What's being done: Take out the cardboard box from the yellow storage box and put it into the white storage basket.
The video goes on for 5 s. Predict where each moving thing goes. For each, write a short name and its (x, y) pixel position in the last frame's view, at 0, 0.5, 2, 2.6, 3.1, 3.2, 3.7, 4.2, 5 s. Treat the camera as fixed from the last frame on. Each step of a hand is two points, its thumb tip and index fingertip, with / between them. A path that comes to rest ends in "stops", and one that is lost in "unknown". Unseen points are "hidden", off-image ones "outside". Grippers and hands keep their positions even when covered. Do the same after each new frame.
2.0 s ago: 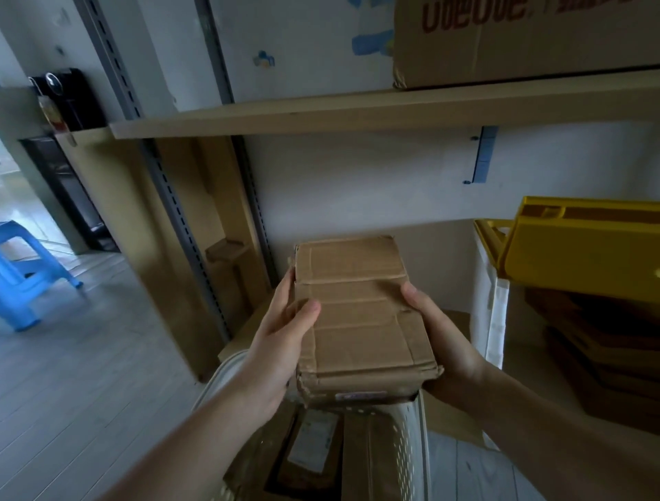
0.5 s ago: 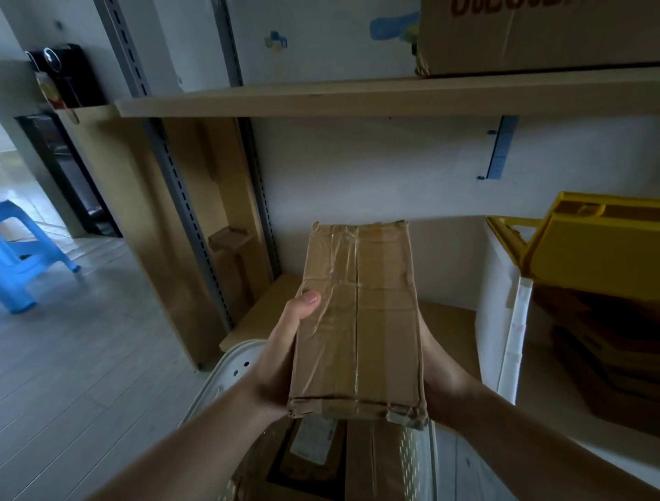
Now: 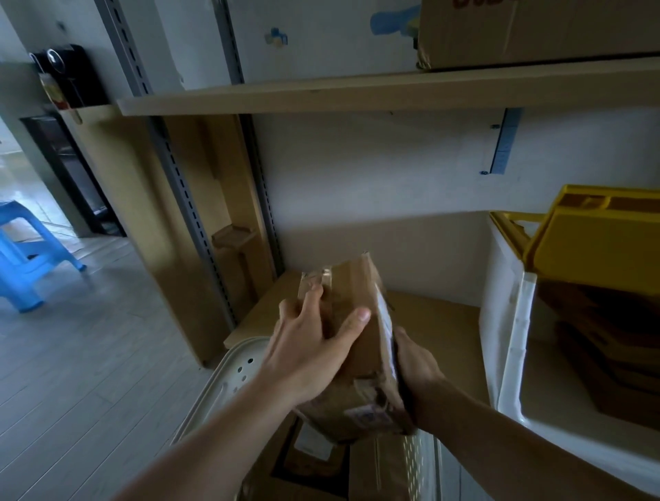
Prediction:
worn taped cardboard box: (349, 346) (358, 308) (349, 275) (379, 262) (387, 282) (391, 293) (368, 284) (358, 290) (315, 309)
left hand: (369, 304)/(329, 273) (315, 280)/(316, 264) (301, 291)/(271, 253) (340, 337)/(309, 259) (328, 305)/(315, 295) (351, 316)/(328, 297) (322, 287)/(327, 262) (305, 297)/(310, 262) (263, 313)/(265, 276)
right hand: (393, 321)/(370, 343) (381, 306)/(393, 273) (374, 342)/(389, 282) (439, 265)/(443, 252) (431, 247)/(445, 231) (432, 240)/(454, 236) (394, 298)/(409, 239) (392, 318)/(402, 252) (348, 325)/(352, 269)

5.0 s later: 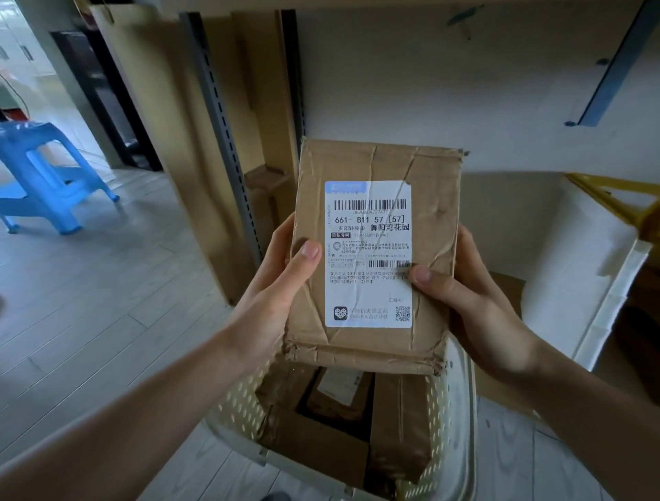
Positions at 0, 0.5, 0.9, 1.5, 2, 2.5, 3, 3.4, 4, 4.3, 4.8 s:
worn taped cardboard box: (373, 255) (303, 316) (289, 336) (283, 345) (283, 353) (271, 332) stops
Wacom tablet cardboard box: outside outside outside outside outside outside outside outside outside outside (636, 376)
left hand: (322, 251)/(316, 213) (283, 283)/(271, 251) (301, 335)/(273, 285) (295, 349)/(280, 302) (321, 345)/(298, 279) (436, 349)/(426, 260) outside outside outside outside outside
right hand: (413, 277)/(419, 216) (326, 331)/(329, 322) (294, 344)/(298, 353) (284, 336)/(303, 330) (295, 330)/(320, 299) (451, 347)/(469, 265) outside outside outside outside outside

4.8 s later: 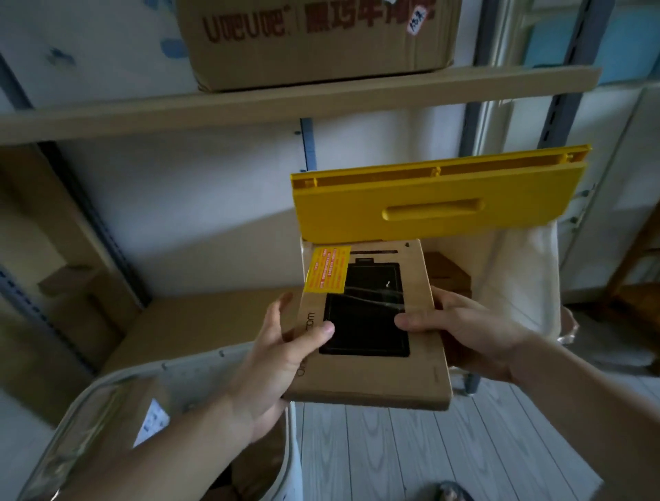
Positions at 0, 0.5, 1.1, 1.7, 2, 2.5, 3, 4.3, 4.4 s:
Wacom tablet cardboard box: (366, 318) (301, 349) (215, 314) (196, 302) (184, 293) (196, 298) (185, 302) (203, 301) (206, 298)
left hand: (343, 332)/(317, 294) (250, 322)/(260, 304) (142, 296)/(155, 283) (120, 284)/(128, 266) (104, 285)/(93, 263) (154, 292)/(113, 281) (190, 305)/(136, 269) (171, 302)/(163, 284) (157, 298)/(154, 281)
right hand: (393, 329)/(387, 303) (321, 323)/(315, 308) (223, 284)/(224, 270) (224, 251)/(210, 258) (227, 251)/(212, 264) (230, 253)/(217, 273) (200, 274)/(180, 265) (202, 280)/(211, 276) (206, 272)/(215, 268)

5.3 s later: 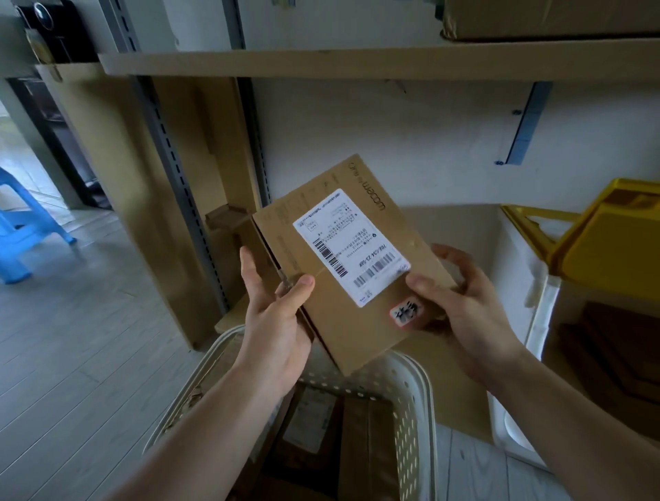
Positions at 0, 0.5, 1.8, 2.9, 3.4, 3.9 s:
Wacom tablet cardboard box: (353, 263) (363, 267) (369, 276) (340, 267) (326, 270) (325, 325)
left hand: (316, 281)/(259, 237) (294, 258)/(267, 270) (326, 280)/(295, 228) (270, 263)/(265, 219) (258, 268)/(246, 241) (284, 307)/(266, 279)
right hand: (410, 280)/(423, 246) (445, 248)/(454, 236) (418, 260)/(427, 210) (399, 276)/(427, 200) (395, 272)/(416, 198) (363, 311)/(368, 294)

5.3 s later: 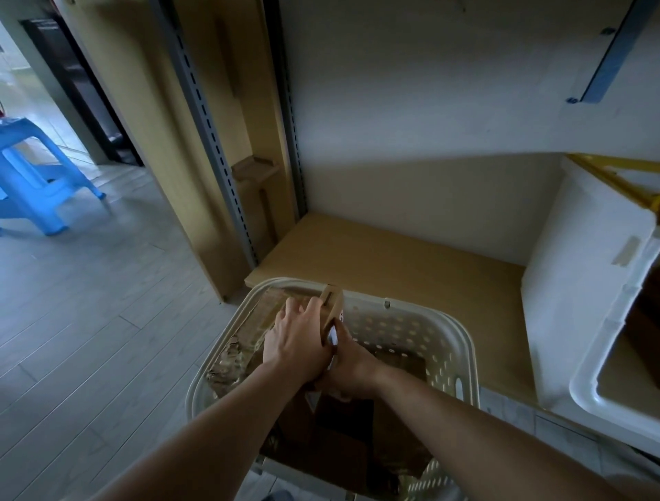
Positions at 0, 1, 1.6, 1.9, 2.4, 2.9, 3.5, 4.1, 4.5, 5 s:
slim cardboard box with handwriting: outside outside outside outside outside outside outside outside (657, 412) (486, 308)
left hand: (337, 326)/(321, 302) (402, 300)/(406, 273) outside outside outside outside outside outside outside (474, 254)/(458, 222)
right hand: (313, 389)/(319, 314) (414, 362)/(420, 270) outside outside outside outside outside outside outside (621, 302)/(574, 300)

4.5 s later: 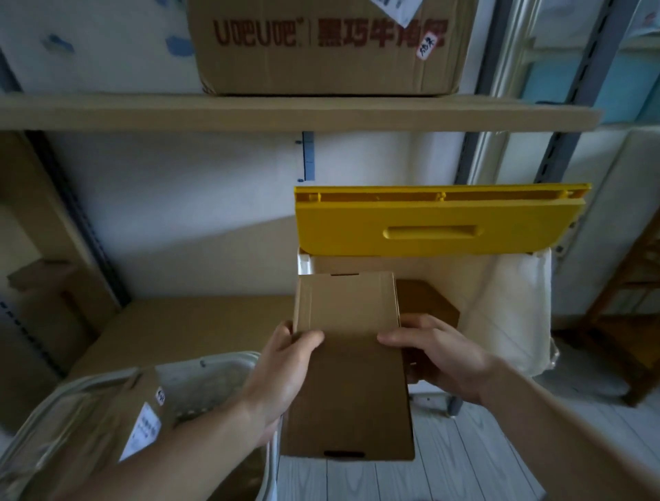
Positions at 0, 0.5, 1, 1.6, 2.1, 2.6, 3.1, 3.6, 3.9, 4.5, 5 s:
slim cardboard box with handwriting: (349, 362) (237, 334) (190, 297) (208, 306) (211, 309) (202, 293) (194, 292) (193, 291) (192, 295) (176, 338) (160, 427)
left hand: (327, 326)/(328, 325) (180, 301)/(170, 282) (123, 318)/(127, 291) (148, 326)/(148, 288) (142, 325)/(156, 289) (126, 316)/(101, 261) (95, 307)/(88, 263) (92, 303)/(81, 259) (91, 307)/(84, 261) (112, 329)/(106, 288) (153, 395)/(159, 376)
right hand: (374, 337)/(369, 335) (261, 304)/(255, 311) (224, 312)/(202, 289) (239, 305)/(234, 283) (244, 303)/(240, 269) (228, 286)/(223, 252) (220, 284)/(216, 248) (221, 281)/(218, 249) (219, 286)/(217, 253) (198, 341)/(201, 313) (157, 399)/(147, 424)

